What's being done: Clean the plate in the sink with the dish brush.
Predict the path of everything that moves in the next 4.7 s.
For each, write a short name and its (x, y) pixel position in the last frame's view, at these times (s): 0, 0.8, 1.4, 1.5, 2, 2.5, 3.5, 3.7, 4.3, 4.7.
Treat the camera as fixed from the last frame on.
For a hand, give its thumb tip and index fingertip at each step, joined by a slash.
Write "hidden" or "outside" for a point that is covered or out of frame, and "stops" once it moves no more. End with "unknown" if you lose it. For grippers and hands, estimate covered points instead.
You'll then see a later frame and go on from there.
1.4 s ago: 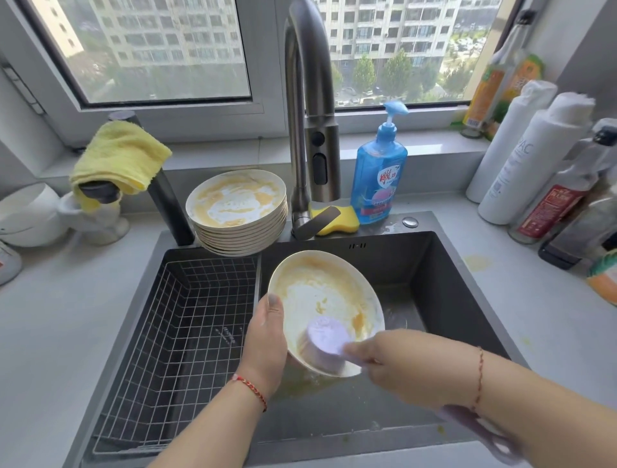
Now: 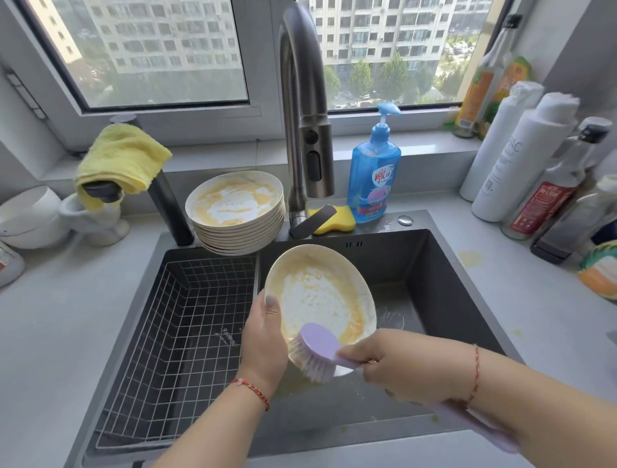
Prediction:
white plate: (320, 307) (337, 322) (343, 322) (337, 325) (321, 317) (322, 325) (327, 291) (331, 302) (329, 319) (309, 306)
purple dish brush: (381, 374) (408, 332) (402, 336) (398, 337) (398, 322) (396, 313) (392, 340) (406, 320) (401, 286) (391, 309)
left hand: (269, 291)/(287, 283) (269, 304)/(305, 311) (348, 407)/(334, 356) (329, 406)/(329, 368) (320, 332)/(299, 316) (322, 335)/(303, 314) (330, 314)/(297, 277) (326, 318)/(295, 282) (323, 332)/(308, 300) (307, 319)/(286, 299)
right hand: (361, 359)/(347, 366) (380, 318)/(377, 324) (383, 331)/(380, 330) (377, 334)/(375, 333) (383, 290)/(372, 288) (379, 290)/(360, 276) (356, 308)/(362, 324) (362, 316)/(382, 310) (364, 320)/(379, 274) (381, 296)/(360, 275)

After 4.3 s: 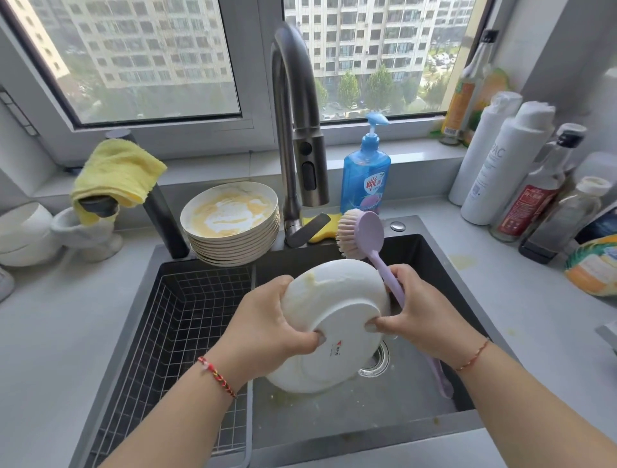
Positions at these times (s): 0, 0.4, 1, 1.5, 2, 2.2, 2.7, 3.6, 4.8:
white plate: (328, 324) (308, 312) (305, 310) (304, 302) (317, 293) (321, 315) (320, 325) (299, 306) (298, 288)
purple dish brush: (397, 290) (388, 312) (385, 313) (396, 320) (389, 322) (398, 307) (395, 291) (395, 326) (370, 319)
left hand: (323, 338)/(306, 306) (307, 326)/(285, 306) (309, 323)/(285, 307) (303, 316)/(280, 294) (312, 310)/(284, 274) (311, 319)/(285, 285) (318, 332)/(298, 302) (298, 320)/(276, 297) (291, 302)/(264, 270)
right hand: (362, 324)/(375, 278) (377, 300)/(356, 280) (375, 303)/(349, 282) (386, 314)/(373, 317) (351, 310)/(363, 315) (355, 322)/(377, 300) (360, 317)/(372, 284) (376, 296)/(388, 321) (330, 305)/(349, 311)

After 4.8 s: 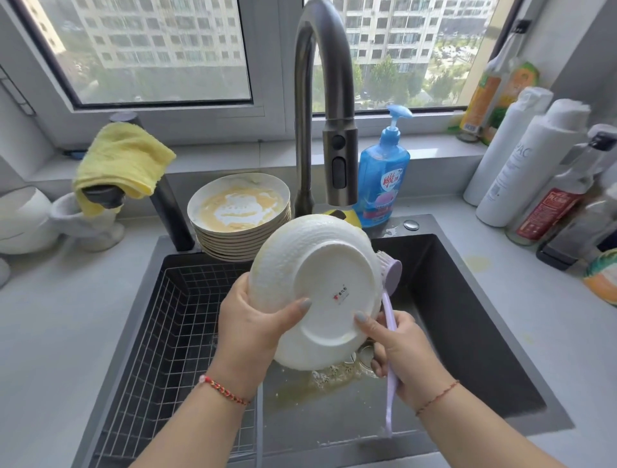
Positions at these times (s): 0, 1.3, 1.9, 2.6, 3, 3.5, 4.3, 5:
white plate: (316, 291) (308, 318) (305, 316) (301, 305) (310, 314) (300, 310) (284, 302) (292, 315)
purple dish brush: (390, 326) (386, 316) (386, 316) (409, 320) (405, 306) (365, 337) (375, 348) (363, 317)
left hand: (314, 310)/(281, 271) (311, 324)/(290, 305) (306, 321)/(286, 301) (298, 325)/(281, 292) (304, 330)/(288, 307) (299, 306)/(271, 282) (287, 301)/(262, 276) (289, 310)/(265, 282)
right hand: (350, 311)/(366, 316) (372, 303)/(344, 290) (375, 304)/(349, 295) (396, 310)/(380, 317) (382, 290)/(352, 278) (362, 335)/(338, 295) (373, 340)/(346, 303) (350, 307)/(328, 273)

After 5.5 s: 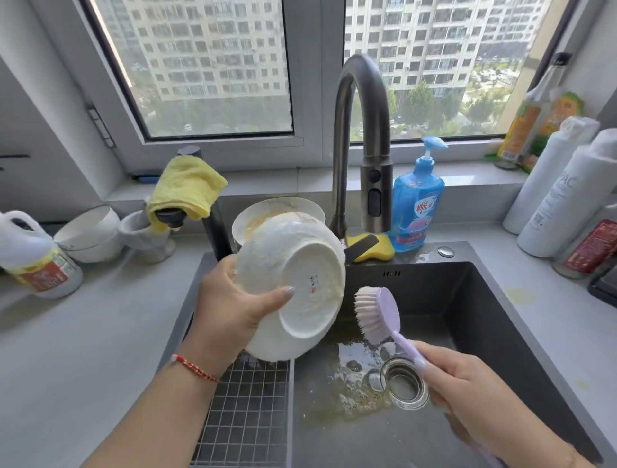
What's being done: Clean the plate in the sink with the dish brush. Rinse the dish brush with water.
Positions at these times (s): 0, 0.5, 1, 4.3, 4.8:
white plate: (290, 286) (286, 231) (275, 219) stops
left hand: (304, 294)/(269, 257) (272, 278)/(270, 242) (272, 260)/(275, 246) unknown
right hand: (413, 355)/(389, 341) (408, 367)/(386, 351) (413, 375)/(391, 354) (406, 388)/(381, 393) (406, 378)/(385, 379)

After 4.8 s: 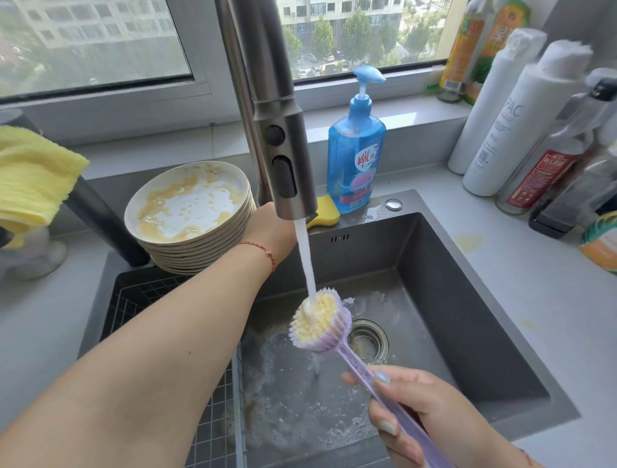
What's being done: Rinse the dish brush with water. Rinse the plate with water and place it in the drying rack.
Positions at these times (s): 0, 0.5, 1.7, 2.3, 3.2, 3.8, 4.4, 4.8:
purple dish brush: (369, 381) (377, 353) (415, 360) (486, 339) (533, 295) stops
stack of white plates: (193, 251) (193, 251) (193, 251) (193, 251) (193, 251) (193, 251) (180, 255) (182, 254)
right hand: (359, 389)/(335, 391) (363, 354)/(339, 351) (409, 363)/(409, 359) (464, 340)/(483, 341) (449, 317)/(461, 312) (299, 350)/(300, 361) (222, 206)/(236, 221) (223, 205)/(248, 209)

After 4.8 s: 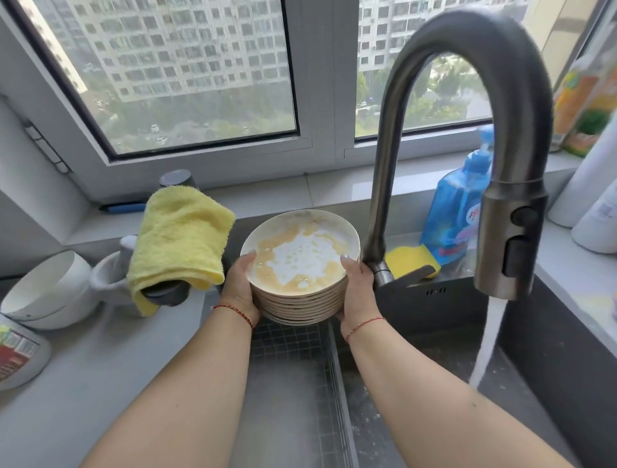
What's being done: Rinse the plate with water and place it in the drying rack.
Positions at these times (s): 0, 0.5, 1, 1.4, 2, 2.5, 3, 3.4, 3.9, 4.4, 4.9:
white plate: (300, 253) (303, 261) (318, 332) (424, 382) (469, 425) (456, 431) (448, 439) (444, 436) (443, 435) (451, 438) (470, 431)
stack of white plates: (301, 306) (304, 320) (327, 425) outside outside outside outside outside outside stops
left hand: (258, 254)/(274, 256) (264, 276)/(273, 264) (264, 352)/(276, 322) (355, 413)/(359, 349) outside/(402, 403) outside/(390, 413) outside/(381, 415) (395, 459)/(380, 429) (381, 455)/(380, 460) (384, 453)/(373, 447) (416, 436)/(425, 431)
right hand: (338, 256)/(348, 258) (343, 276)/(353, 259) (371, 361)/(367, 317) (494, 413)/(463, 365) (541, 444)/(491, 385) (526, 454)/(470, 404) (520, 463)/(470, 397) (495, 439)/(477, 404) (498, 419)/(499, 408) (524, 443)/(506, 429) (538, 437)/(524, 411)

